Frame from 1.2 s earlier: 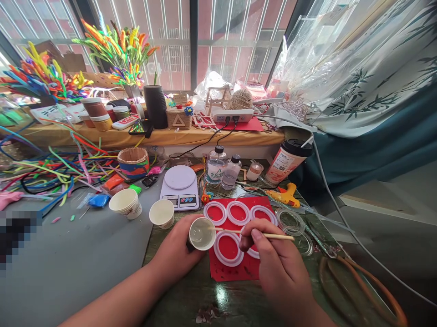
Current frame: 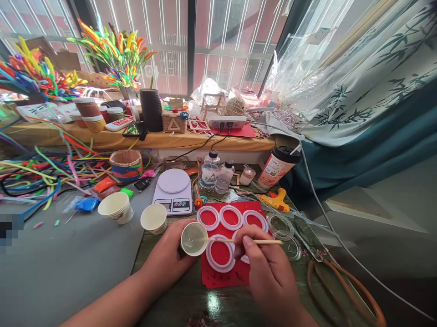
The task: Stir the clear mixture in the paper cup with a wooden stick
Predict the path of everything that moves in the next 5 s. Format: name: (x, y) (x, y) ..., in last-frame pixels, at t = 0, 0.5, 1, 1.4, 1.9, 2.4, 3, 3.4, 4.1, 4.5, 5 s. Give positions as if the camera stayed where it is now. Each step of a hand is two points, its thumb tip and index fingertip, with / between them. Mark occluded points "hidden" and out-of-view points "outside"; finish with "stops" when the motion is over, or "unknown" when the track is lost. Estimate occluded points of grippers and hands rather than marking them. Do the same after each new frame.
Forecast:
wooden stirring stick: (242, 241) (241, 236) (241, 244) (243, 239) (236, 245) (238, 242) (235, 247) (235, 243) (243, 239) (241, 238) (237, 246)

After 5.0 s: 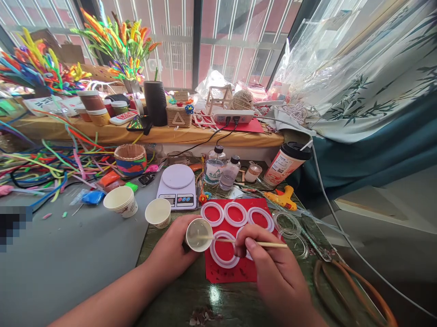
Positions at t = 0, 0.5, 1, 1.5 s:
wooden stirring stick: (244, 243) (246, 241) (249, 233) (244, 238)
right hand: (246, 233)/(237, 249) (246, 231)/(235, 246) (249, 227)/(239, 238) (248, 229)/(239, 244)

